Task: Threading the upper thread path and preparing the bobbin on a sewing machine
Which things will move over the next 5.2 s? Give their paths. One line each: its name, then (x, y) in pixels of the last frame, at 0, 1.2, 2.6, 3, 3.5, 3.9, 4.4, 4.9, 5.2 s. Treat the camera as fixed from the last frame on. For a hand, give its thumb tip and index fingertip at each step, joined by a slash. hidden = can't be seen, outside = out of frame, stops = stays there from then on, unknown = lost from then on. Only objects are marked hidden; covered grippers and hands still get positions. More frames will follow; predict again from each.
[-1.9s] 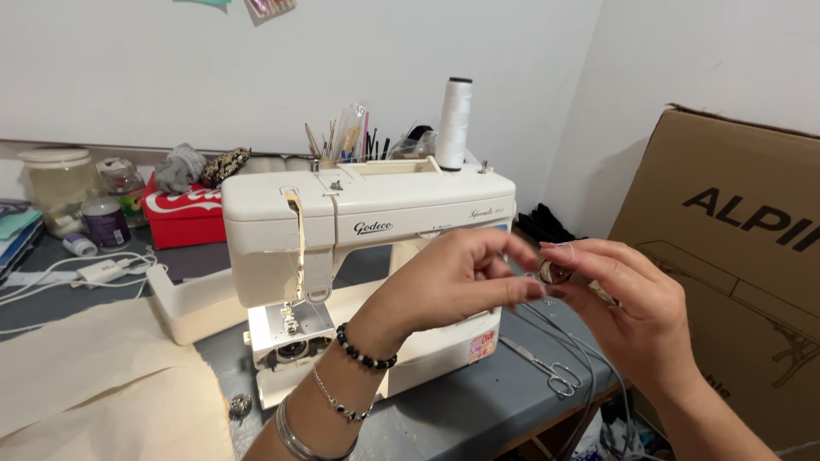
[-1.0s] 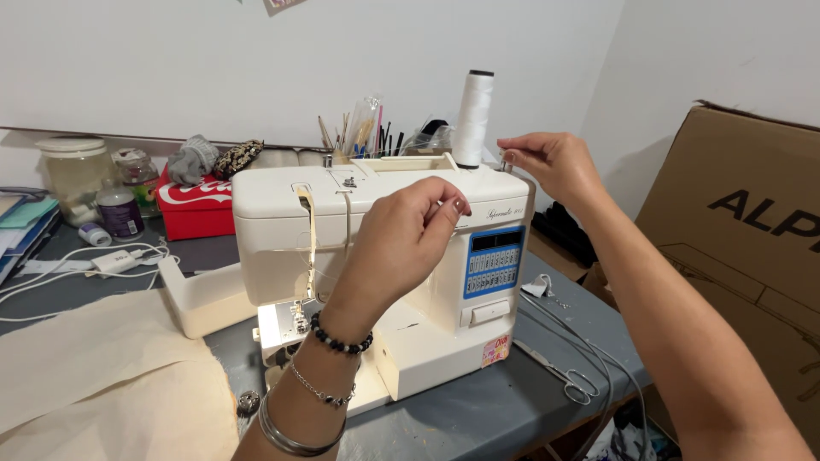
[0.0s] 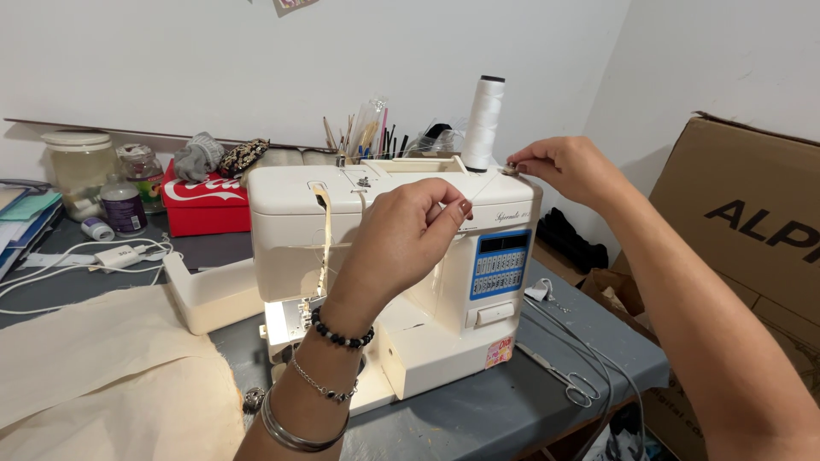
white thread strand: (474, 199) (466, 195) (477, 220) (531, 249) (484, 234) (483, 232) (481, 209) stops
left hand: (457, 206)/(463, 217) (451, 195)/(457, 203) (467, 226)/(471, 230) (535, 260)/(540, 237) (495, 251)/(482, 234) (492, 245)/(478, 230) (474, 206)/(469, 223) (471, 212)/(477, 221) (467, 210)/(475, 219)
right hand: (517, 166)/(512, 161) (543, 158)/(519, 164) (547, 142)/(519, 159) (532, 140)/(508, 156) (529, 145)/(508, 158) (526, 141)/(515, 136) (601, 155)/(608, 151) (517, 166)/(516, 164) (569, 161)/(571, 160)

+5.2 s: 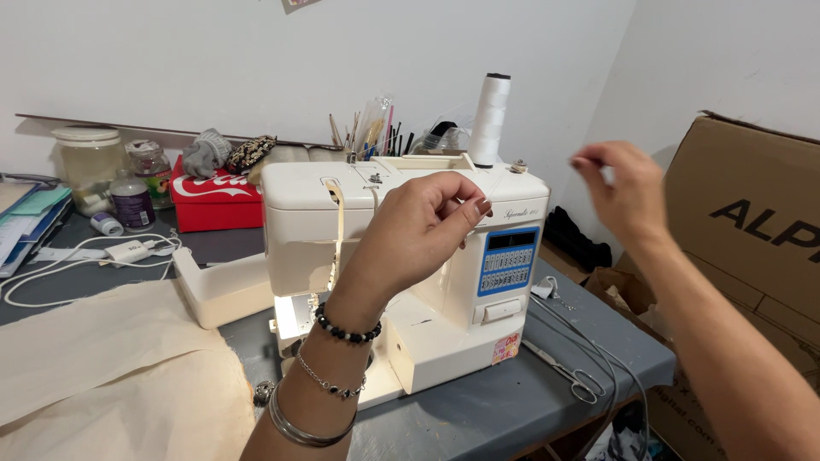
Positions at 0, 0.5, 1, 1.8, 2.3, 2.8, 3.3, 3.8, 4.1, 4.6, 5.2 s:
white thread strand: (491, 205) (489, 206) (488, 204) (490, 203) (485, 194) (485, 206) (504, 217) (494, 215) (494, 218) (495, 221) (495, 204)
left hand: (476, 207)/(483, 215) (482, 204)/(476, 220) (475, 206)/(479, 214) (476, 201)/(485, 211) (471, 194)/(480, 205) (471, 210)/(478, 213) (494, 220)/(503, 225) (485, 218)/(493, 222) (484, 219)/(492, 222) (481, 221)/(487, 224) (483, 208)/(492, 210)
right hand: (573, 160)/(575, 159) (596, 178)/(608, 173) (541, 150)/(520, 162) (529, 185)/(511, 198) (546, 162)/(526, 156) (556, 138)/(520, 158) (557, 137)/(521, 155) (555, 140)/(521, 157) (538, 143)/(509, 157) (535, 147)/(509, 159) (543, 155)/(515, 161)

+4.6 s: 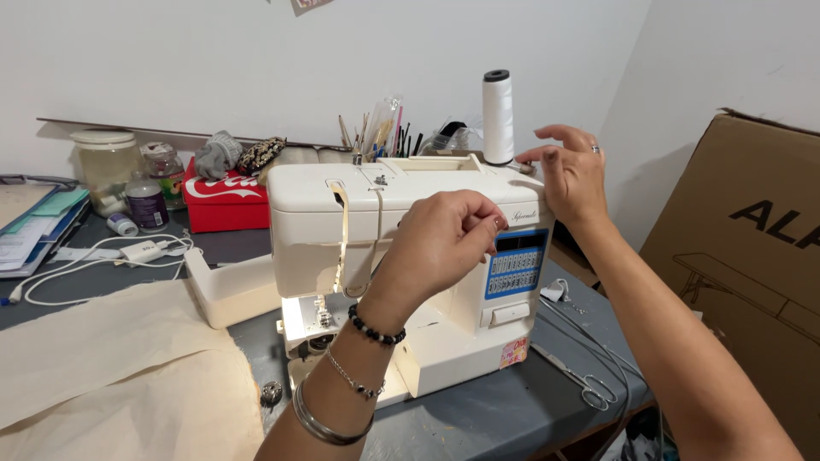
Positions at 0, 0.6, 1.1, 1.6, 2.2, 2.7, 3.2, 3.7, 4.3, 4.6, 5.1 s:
white thread strand: (505, 222) (505, 205) (503, 208) (501, 213) (505, 223) (506, 223) (513, 210) (511, 204) stops
left hand: (490, 222)/(497, 224) (492, 209)/(502, 210) (491, 212)/(500, 214) (488, 216)/(498, 220) (500, 225)/(504, 228) (500, 227)/(506, 228) (495, 214)/(507, 211) (494, 208)/(506, 204) stops
right hand: (547, 145)/(520, 157) (556, 153)/(527, 159) (568, 145)/(530, 158) (563, 145)/(531, 157) (568, 156)/(538, 161) (561, 152)/(532, 161) (556, 152)/(526, 161) (555, 148)/(526, 158) (556, 140)/(525, 156) (559, 156)/(530, 162) (555, 142)/(524, 154)

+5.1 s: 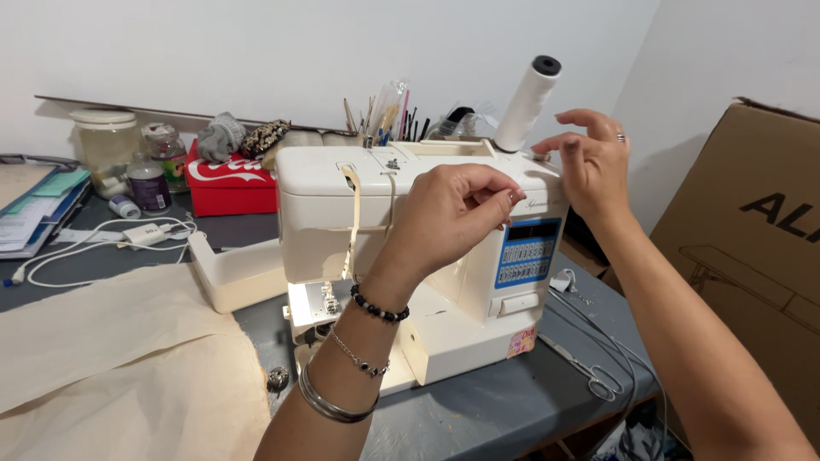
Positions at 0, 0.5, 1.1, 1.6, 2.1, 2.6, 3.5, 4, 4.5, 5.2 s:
white thread strand: (523, 193) (524, 194) (524, 191) (522, 194) (518, 210) (518, 215) (523, 202) stops
left hand: (508, 196)/(519, 195) (508, 195)/(519, 195) (507, 196)/(518, 195) (507, 197)/(517, 197) (515, 208)/(515, 214) (518, 215)/(517, 220) (509, 207)/(521, 205) (509, 203)/(522, 200) (508, 201)/(523, 197) (511, 206)/(521, 205)
right hand: (572, 131)/(538, 143) (564, 135)/(532, 146) (574, 128)/(539, 142) (582, 123)/(543, 142) (586, 127)/(546, 144) (588, 128)/(547, 142) (589, 132)/(548, 143) (590, 135)/(548, 144) (583, 135)/(545, 144) (580, 122)/(542, 139)

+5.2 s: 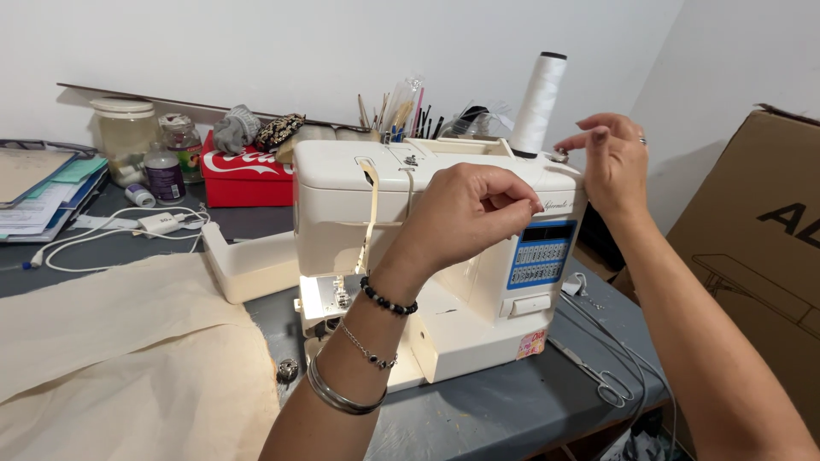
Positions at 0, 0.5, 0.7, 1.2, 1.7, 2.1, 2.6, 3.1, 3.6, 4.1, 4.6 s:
white thread strand: (542, 205) (542, 207) (540, 207) (542, 203) (543, 202) (544, 203) (542, 202) (544, 202) (546, 200) (547, 195) (556, 180)
left hand: (528, 207)/(538, 206) (530, 208)/(538, 209) (531, 209)/(540, 208) (529, 206)/(541, 203) (528, 205)/(543, 202) (529, 204)/(541, 204) (528, 205)/(541, 205) (531, 205)/(541, 204) (530, 202)/(543, 200) (527, 200)/(541, 196) (542, 186)/(553, 183)
right hand: (599, 124)/(559, 140) (603, 124)/(562, 141) (599, 139)/(561, 146) (589, 133)/(556, 143) (586, 130)/(553, 141) (595, 138)/(562, 148) stops

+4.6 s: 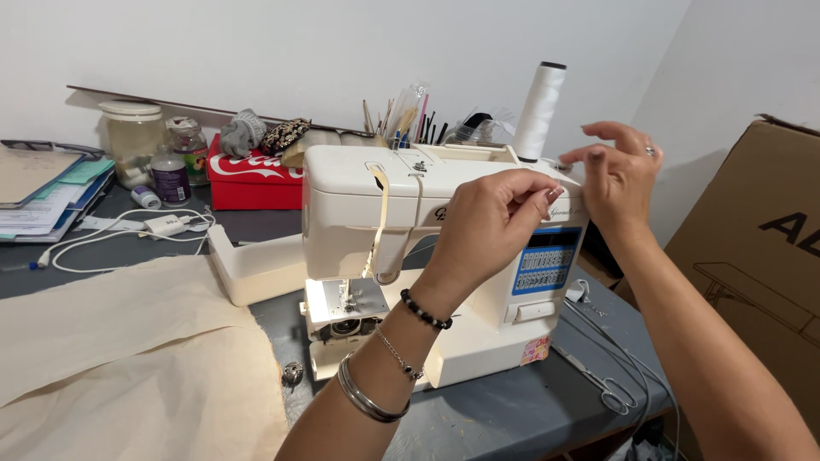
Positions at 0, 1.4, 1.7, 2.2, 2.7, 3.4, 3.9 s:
white thread strand: (560, 190) (550, 215) (552, 210) (551, 212) (553, 209) (550, 215) (553, 218)
left hand: (546, 195)/(557, 193) (546, 213)/(550, 218) (541, 213)/(550, 217) (546, 216)/(551, 215) (546, 211)/(552, 210) (546, 218)/(549, 216) (547, 221)/(551, 218)
right hand: (594, 146)/(563, 159) (595, 141)/(559, 153) (618, 141)/(573, 154) (612, 144)/(571, 155) (606, 144)/(567, 155) (604, 135)/(567, 151) (581, 162)/(568, 166)

